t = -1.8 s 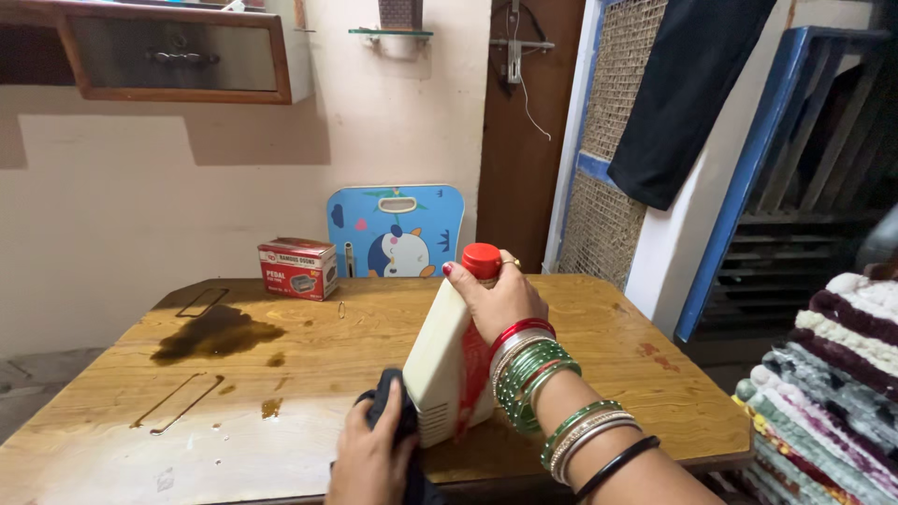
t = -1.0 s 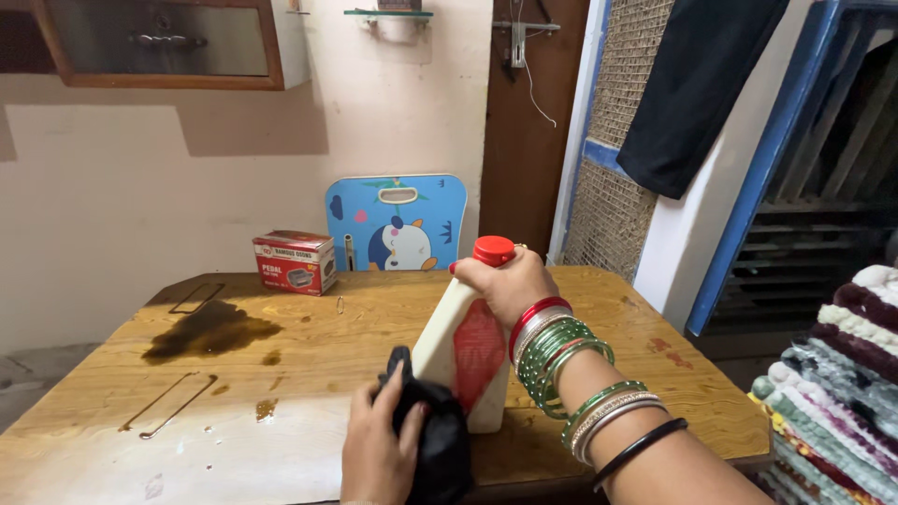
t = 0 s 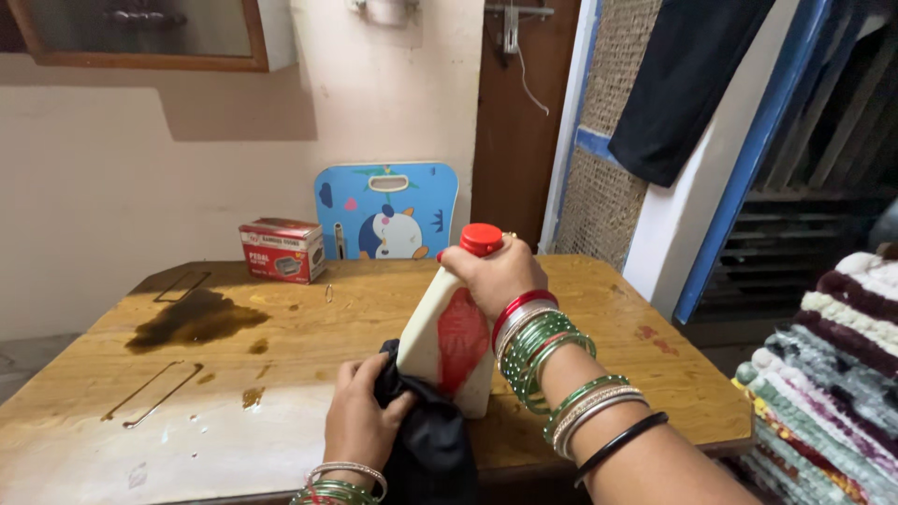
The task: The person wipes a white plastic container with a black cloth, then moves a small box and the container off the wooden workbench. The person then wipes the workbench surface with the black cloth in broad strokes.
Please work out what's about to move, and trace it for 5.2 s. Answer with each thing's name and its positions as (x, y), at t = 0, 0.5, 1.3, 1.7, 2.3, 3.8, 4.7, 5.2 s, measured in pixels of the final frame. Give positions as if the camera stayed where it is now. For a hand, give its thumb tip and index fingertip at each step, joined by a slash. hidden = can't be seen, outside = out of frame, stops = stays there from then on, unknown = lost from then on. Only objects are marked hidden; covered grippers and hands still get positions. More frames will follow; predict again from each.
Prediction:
white plastic container with red cap and label: (450, 331) (450, 317) (473, 321) (515, 324) (479, 334) (506, 346) (482, 367) (486, 376)
black cloth: (424, 438) (422, 438) (432, 369) (439, 394) (422, 418) (433, 433) (391, 402) (432, 411)
left hand: (414, 392)/(387, 351) (403, 391)/(386, 352) (404, 308)/(386, 258) (476, 393)/(465, 339) (416, 439)/(439, 377) (413, 378)/(414, 360) (382, 322)/(382, 298) (423, 322)/(437, 308)
right hand: (443, 255)/(463, 261) (437, 239)/(469, 243) (469, 246)/(474, 249) (545, 262)/(545, 267) (520, 245)/(523, 249) (580, 287)/(581, 283) (473, 308)/(475, 281) (464, 315)/(469, 302)

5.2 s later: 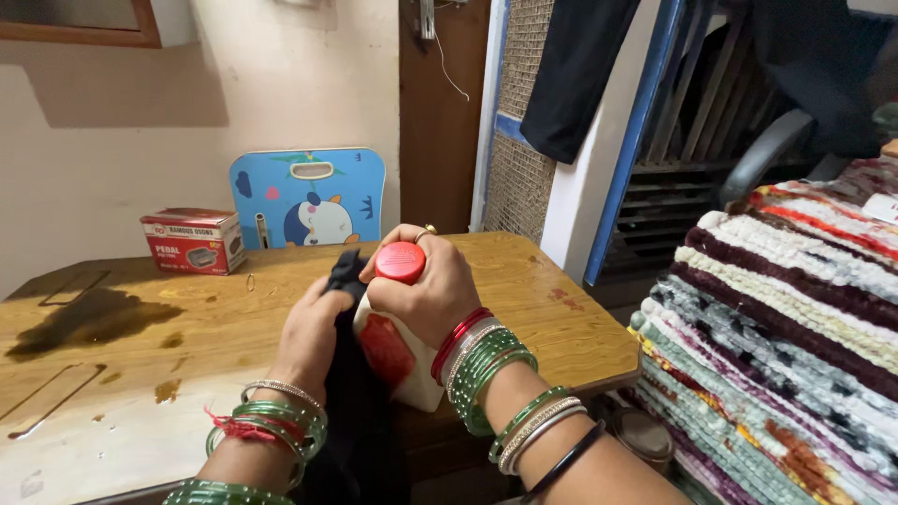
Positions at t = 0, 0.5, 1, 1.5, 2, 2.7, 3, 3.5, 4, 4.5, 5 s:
white plastic container with red cap and label: (397, 341) (398, 336) (403, 321) (400, 316) (404, 310) (402, 307) (394, 304) (390, 296) (396, 325) (455, 301) (426, 310)
black cloth: (358, 386) (360, 402) (344, 376) (362, 393) (374, 362) (368, 367) (356, 374) (363, 363) (348, 420) (405, 357) (373, 338)
left hand: (345, 303)/(359, 289) (342, 353)/(349, 339) (325, 338)/(332, 324) (342, 324)/(350, 307) (352, 295)/(352, 277) (366, 324)/(340, 280) (379, 368)/(330, 303) (379, 347)/(333, 289) (351, 413)/(336, 350) (408, 309)/(411, 307) (387, 295)/(393, 269)
right hand: (374, 287)/(379, 276) (366, 257)/(400, 256) (410, 232)/(418, 229) (400, 227)/(405, 223) (376, 213)/(396, 226) (370, 218)/(403, 217) (374, 221)/(402, 218) (374, 214)/(401, 209) (408, 247)/(422, 237) (456, 232)/(490, 238) (430, 241)/(455, 225)

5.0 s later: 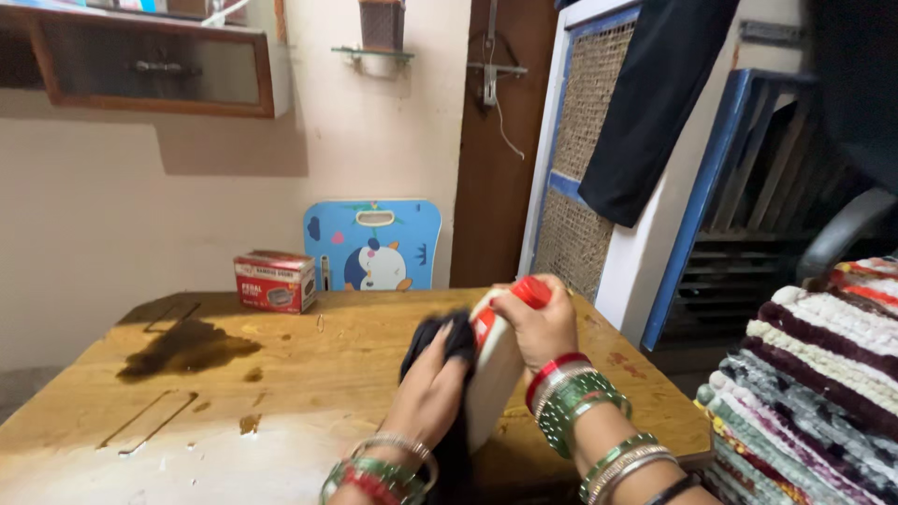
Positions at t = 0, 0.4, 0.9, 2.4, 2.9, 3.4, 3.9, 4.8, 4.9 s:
white plastic container with red cap and label: (491, 362) (446, 361) (435, 371) (449, 375) (446, 392) (446, 389) (431, 380) (464, 371) (473, 376)
black cloth: (443, 386) (402, 426) (393, 433) (412, 380) (392, 433) (399, 418) (402, 434) (425, 395) (428, 389)
left hand: (460, 347)/(462, 321) (397, 368)/(408, 352) (383, 363)/(389, 356) (427, 270)/(436, 259) (397, 376)/(409, 373) (398, 353)/(418, 365) (392, 389)/(394, 363) (421, 328)/(414, 317) (444, 328)/(426, 321)
right hand: (499, 297)/(521, 283) (453, 282)/(472, 269) (436, 295)/(453, 277) (434, 301)/(445, 285) (434, 304)/(448, 290) (422, 312)/(435, 291) (434, 293)/(476, 283) (442, 301)/(456, 309) (440, 293)/(451, 311)

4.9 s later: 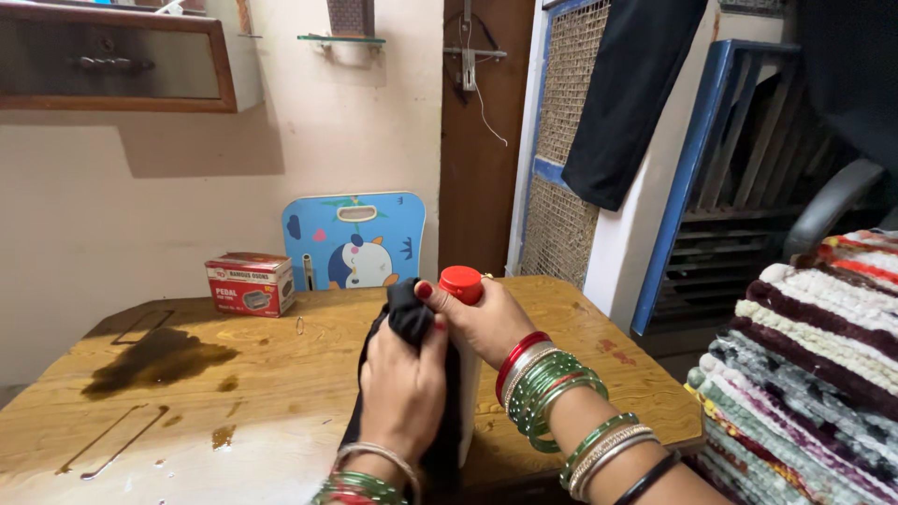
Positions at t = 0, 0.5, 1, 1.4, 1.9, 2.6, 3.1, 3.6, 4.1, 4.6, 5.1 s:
white plastic container with red cap and label: (460, 376) (448, 362) (441, 355) (437, 358) (435, 351) (438, 359) (441, 358) (445, 354) (444, 351) (439, 353) (434, 361)
black cloth: (414, 393) (412, 432) (424, 444) (422, 461) (457, 439) (436, 461) (450, 470) (451, 471) (458, 461) (472, 465) (456, 480)
left hand: (428, 327)/(410, 320) (401, 393)/(385, 344) (424, 444)/(445, 402) (417, 458)/(438, 417) (433, 436)/(464, 389) (416, 449)/(439, 402) (428, 450)/(452, 416) (429, 447)/(449, 411) (442, 437)/(463, 405) (462, 445)/(465, 418) (434, 466)/(459, 435)
right hand: (421, 290)/(435, 308) (450, 275)/(462, 288) (446, 275)/(459, 288) (447, 272)/(456, 286) (441, 273)/(456, 284) (439, 277)/(455, 286) (441, 278)/(454, 286) (446, 275)/(455, 285) (445, 273)/(457, 285) (439, 276)/(453, 287) (428, 283)/(449, 290)

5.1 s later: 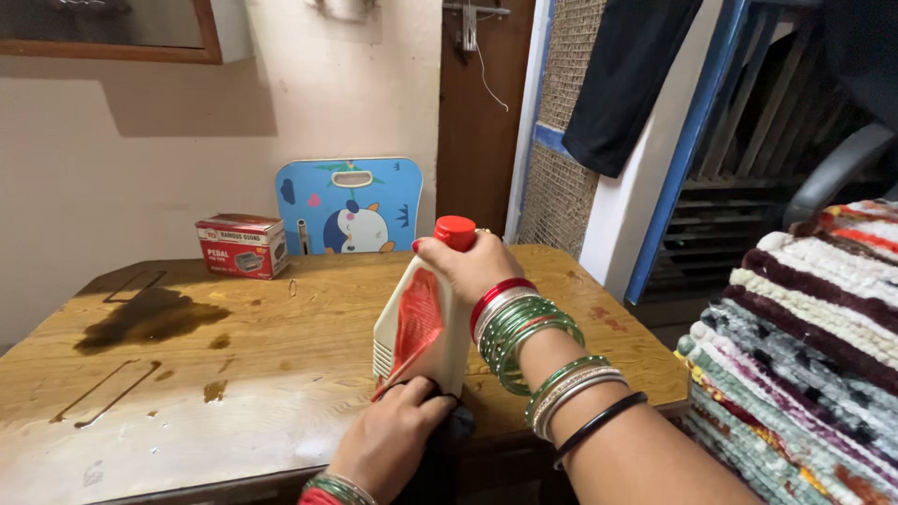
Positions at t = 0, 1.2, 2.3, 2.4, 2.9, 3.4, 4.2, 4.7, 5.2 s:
white plastic container with red cap and label: (424, 325) (436, 316) (433, 330) (429, 331) (395, 263) outside outside outside outside
black cloth: (446, 442) (407, 394) (336, 413) stops
left hand: (422, 427)/(448, 399) (386, 300)/(403, 304) (359, 308)/(343, 280) (349, 300)/(334, 271) (279, 267)/(286, 140) outside/(16, 263) outside outside outside
right hand: (418, 245)/(441, 254) (422, 253)/(443, 250) (406, 279)/(443, 240) (418, 297)/(446, 247) (386, 247)/(409, 156) outside outside outside/(98, 429) outside/(105, 428)

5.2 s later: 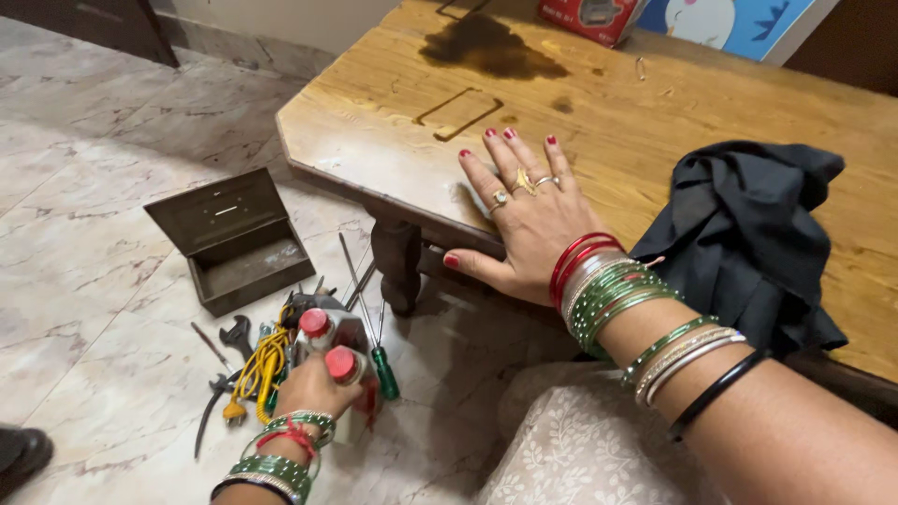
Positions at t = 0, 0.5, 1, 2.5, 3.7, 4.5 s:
left hand: (359, 392)/(328, 375) (363, 376)/(321, 366) (363, 368)/(319, 360) (352, 379)/(318, 357) outside outside
right hand: (449, 257)/(470, 152) (450, 252)/(472, 152) (450, 254)/(475, 152) (451, 249)/(480, 152) outside (782, 28)/outside

